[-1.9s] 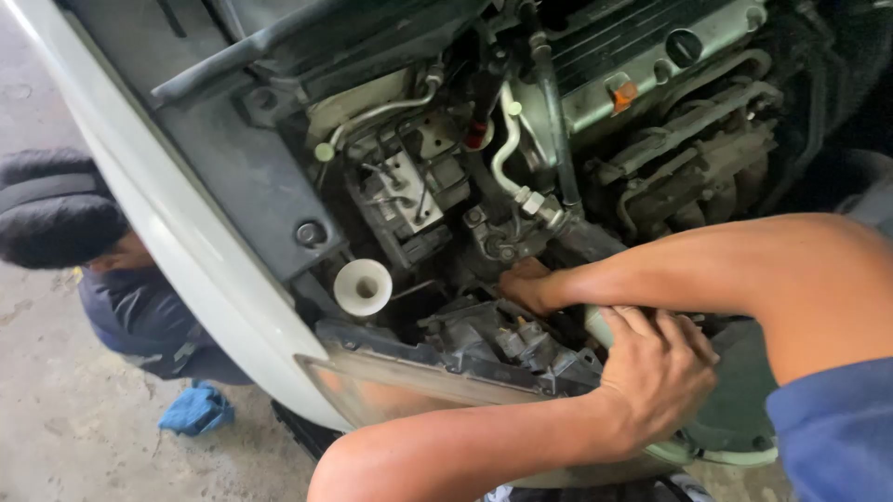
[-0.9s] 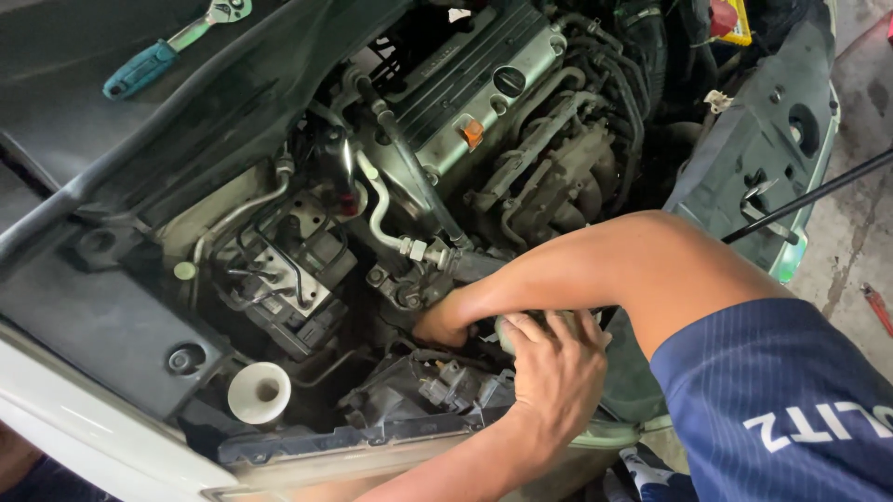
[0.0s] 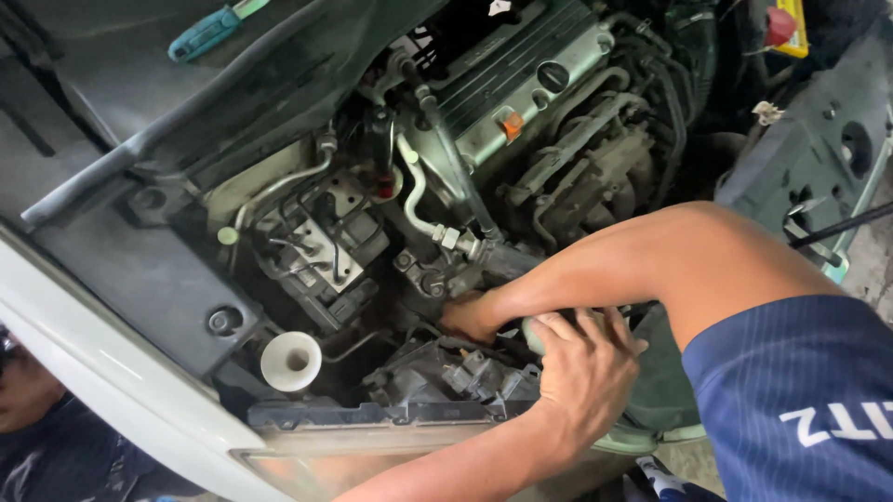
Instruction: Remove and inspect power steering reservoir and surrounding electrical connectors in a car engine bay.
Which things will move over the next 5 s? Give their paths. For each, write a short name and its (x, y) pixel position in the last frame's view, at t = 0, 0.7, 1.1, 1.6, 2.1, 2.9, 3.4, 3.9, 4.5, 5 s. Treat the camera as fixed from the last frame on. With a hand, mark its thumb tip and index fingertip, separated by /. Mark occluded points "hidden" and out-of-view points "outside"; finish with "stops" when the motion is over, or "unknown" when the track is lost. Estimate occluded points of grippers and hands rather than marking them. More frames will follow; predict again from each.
cream power steering reservoir with red cap: (539, 333) (537, 324) (537, 326) (539, 327) (541, 323) (520, 322) (516, 319) hidden hidden (579, 326)
left hand: (637, 344)/(599, 302) (628, 333)/(608, 280) (629, 332)/(607, 281) (631, 331)/(610, 280) (631, 338)/(628, 278) (572, 343)/(569, 298) (574, 332)/(572, 276) (502, 296)/(496, 262) (591, 296)/(604, 251) (449, 268)/(441, 259)
right hand: (475, 340)/(463, 333) (487, 333)/(476, 331) (485, 328)/(478, 326) (488, 344)/(476, 334) (470, 323)/(473, 329) (472, 315)/(471, 311) (452, 311)/(445, 311) (569, 282)/(549, 270) (566, 341)/(582, 271) (623, 366)/(645, 310)

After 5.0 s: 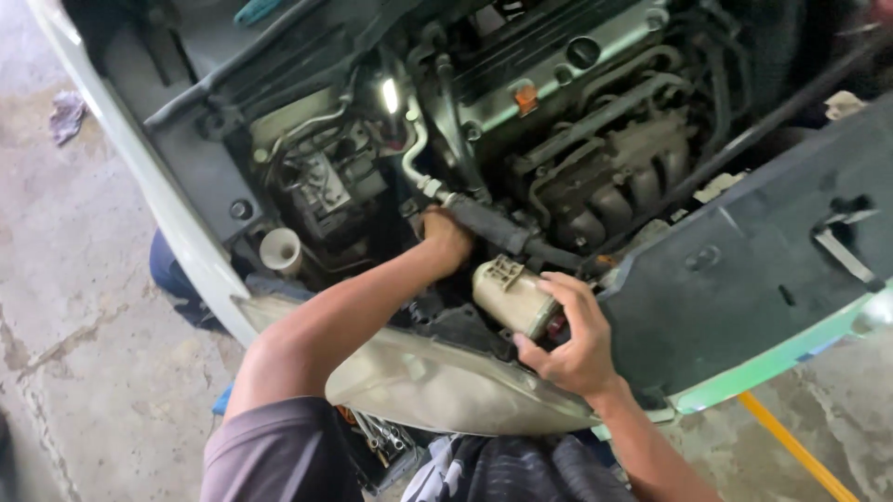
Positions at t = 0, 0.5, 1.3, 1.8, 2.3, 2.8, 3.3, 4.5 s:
cream power steering reservoir with red cap: (513, 297) (496, 299) (437, 278) (485, 289) (496, 287) (449, 242) stops
grey metal engine bracket part: hidden hidden hidden hidden (391, 226) (341, 171) outside hidden
left hand: (463, 242)/(461, 234) (481, 260)/(474, 249) (401, 233)/(395, 221) (429, 259)/(425, 249) (361, 216)/(359, 211) (272, 164)/(273, 162) outside (427, 129)/(382, 122)
right hand: (521, 333)/(544, 282) (517, 334)/(541, 278) (498, 309)/(517, 270) (490, 341)/(511, 286) (488, 344)/(508, 292) (428, 270)/(439, 224) (524, 292)/(525, 285) (562, 267)/(556, 269)

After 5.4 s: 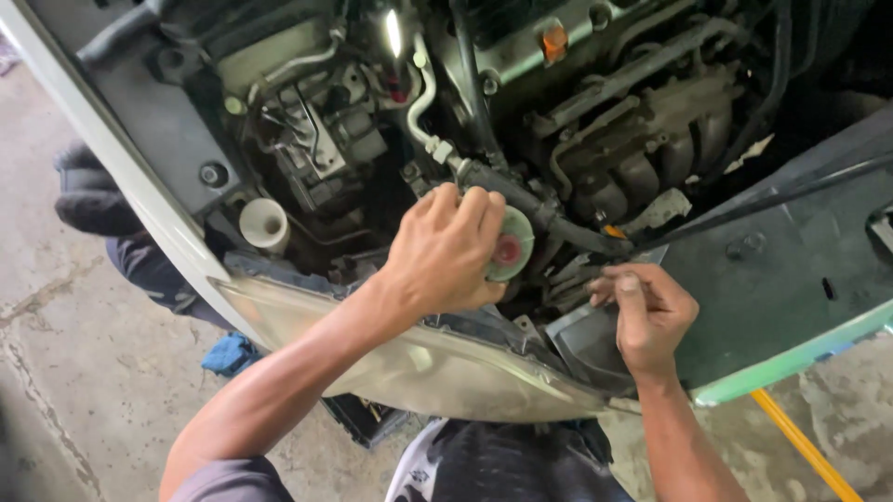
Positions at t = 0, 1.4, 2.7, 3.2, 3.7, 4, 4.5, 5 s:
cream power steering reservoir with red cap: (505, 244) (469, 230) (555, 275) (571, 304) (567, 305) (585, 311) (595, 313) (615, 326)
red and black work light: (392, 49) (392, 49) (392, 49) (387, 89) (423, 180) (443, 231) (457, 246) (452, 227)
left hand: (493, 282)/(494, 204) (491, 250)/(477, 170) (532, 300)/(573, 263) (372, 77)/(347, 67) unknown
right hand: (626, 276)/(611, 272) (610, 199)/(603, 196) (533, 247)/(523, 232) (545, 260)/(531, 244) (540, 258)/(527, 243) (558, 258)/(540, 237) (555, 258)/(542, 243) (576, 265)/(556, 252)

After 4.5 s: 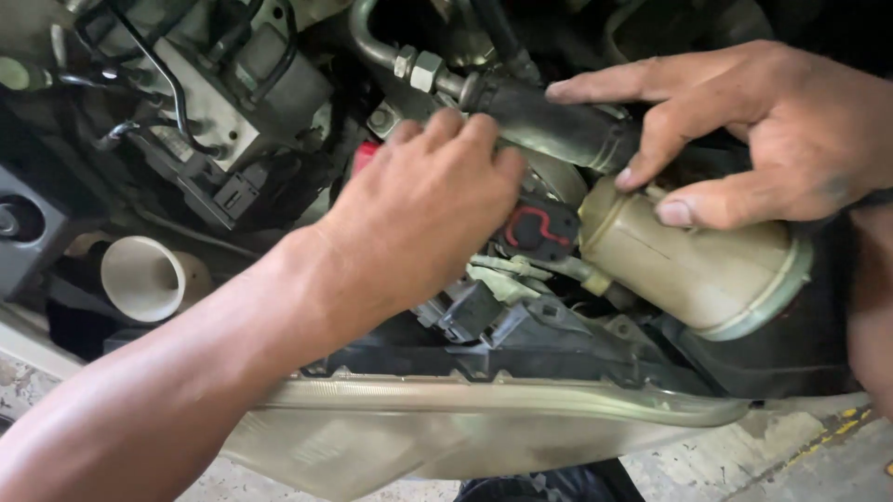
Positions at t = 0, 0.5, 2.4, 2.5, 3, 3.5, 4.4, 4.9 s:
cream power steering reservoir with red cap: (695, 258) (720, 270) hidden (747, 249) (736, 216) (745, 238) (733, 256) (747, 284)
red and black work light: (481, 206) (472, 177) (532, 102) (519, 91) (510, 145) (497, 180) (514, 210) (530, 207)
left hand: (458, 208)/(490, 169) (434, 180)/(446, 153) (469, 171)/(433, 80) (471, 194)/(445, 95) (464, 175)/(459, 134) (466, 178)/(468, 134) (475, 180)/(478, 137) (482, 165)/(488, 96)
right hand: (674, 214)/(645, 192) (707, 218)/(672, 203) unknown

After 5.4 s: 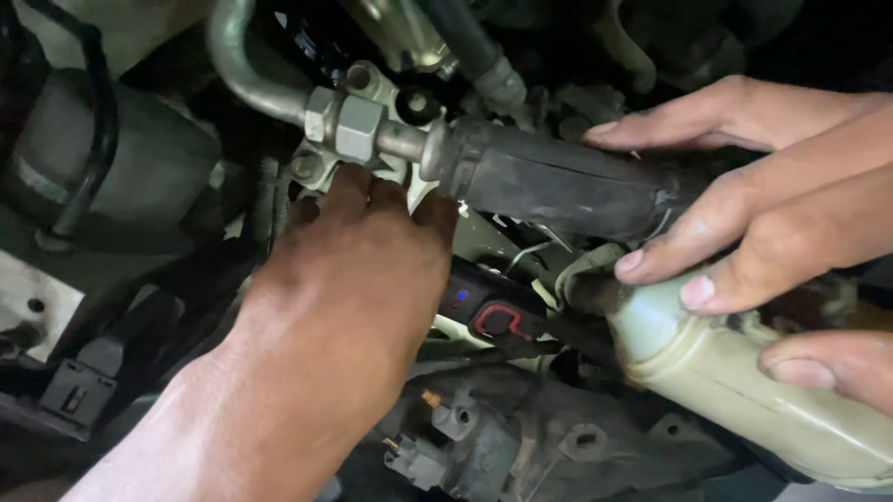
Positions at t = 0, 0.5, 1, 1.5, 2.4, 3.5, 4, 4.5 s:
cream power steering reservoir with red cap: (760, 390) (749, 372) (751, 371) (748, 354) (740, 344) (731, 325) (751, 303) (764, 286)
red and black work light: (458, 296) (431, 256) (465, 280) (469, 258) (474, 221) (466, 210) hidden hidden
left hand: (369, 299)/(405, 206) (349, 313)/(358, 293) (404, 288)/(409, 258) (409, 299)/(412, 242) (428, 244)/(449, 210) (419, 233)/(433, 224) (419, 255)/(436, 225) (420, 267)/(444, 234)
right hand: (767, 354)/(710, 304) (741, 344)/(677, 305) (799, 363)/(728, 302) (746, 282)/(661, 224) (675, 303)/(637, 274) (731, 212)/(694, 203) unknown

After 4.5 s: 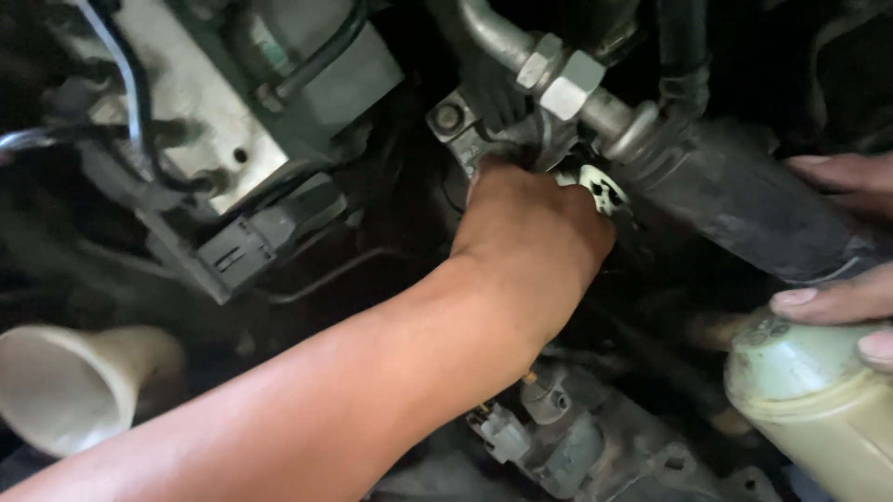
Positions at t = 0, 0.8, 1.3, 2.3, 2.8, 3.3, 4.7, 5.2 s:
cream power steering reservoir with red cap: (823, 411) (821, 457) (821, 454) outside (852, 499) outside (791, 463) outside
red and black work light: hidden hidden hidden (658, 279) (749, 295) (460, 250) hidden (593, 464)
left hand: (537, 275)/(565, 253) (554, 296)/(571, 284) (541, 284)/(555, 275) (562, 331)/(596, 279) (728, 233)/(768, 86) (411, 229)/(420, 150) unknown
right hand: (837, 314)/(787, 284) (827, 363)/(758, 292) (841, 346)/(789, 301) outside/(762, 384) (871, 459)/(793, 377) (876, 398)/(812, 366) (806, 385)/(764, 336) (857, 394)/(799, 353)

